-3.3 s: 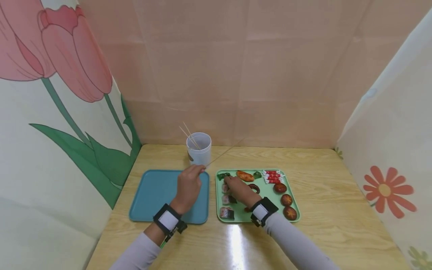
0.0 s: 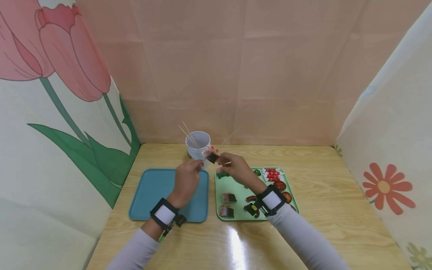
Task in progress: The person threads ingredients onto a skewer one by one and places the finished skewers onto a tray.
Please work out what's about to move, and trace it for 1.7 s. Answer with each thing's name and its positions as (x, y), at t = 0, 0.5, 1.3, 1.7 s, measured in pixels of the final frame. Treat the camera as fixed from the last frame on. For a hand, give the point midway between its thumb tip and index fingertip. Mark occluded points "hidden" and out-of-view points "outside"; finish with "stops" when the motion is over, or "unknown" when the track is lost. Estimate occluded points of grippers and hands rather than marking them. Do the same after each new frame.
pink and dark meat piece: (228, 198) (226, 196) (228, 171) (244, 129)
right hand: (227, 166) (238, 195) (238, 167) (253, 126)

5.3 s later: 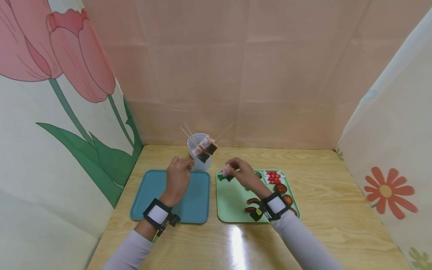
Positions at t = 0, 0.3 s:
pink and dark meat piece: (227, 173) (246, 134)
right hand: (238, 168) (255, 132)

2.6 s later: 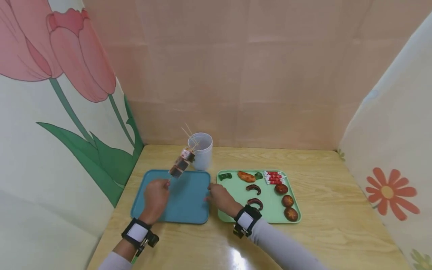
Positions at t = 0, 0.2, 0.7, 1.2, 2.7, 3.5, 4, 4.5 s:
thin wooden skewer: hidden (169, 169) (154, 176) (151, 187) (150, 192) (148, 196) stops
pink and dark meat piece: hidden (165, 175) (152, 180) (149, 190) (149, 198) stops
pink and dark meat piece: hidden (170, 168) (156, 173) (153, 183) (152, 190) stops
pink and dark meat piece: hidden (175, 159) (159, 163) (156, 176) (155, 182) stops

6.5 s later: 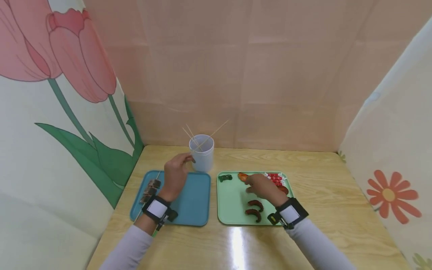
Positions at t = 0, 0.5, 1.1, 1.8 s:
thin wooden skewer: hidden (202, 137) (198, 134) (217, 149)
curved dark red sausage: (257, 203) (257, 203) (253, 202) (241, 140)

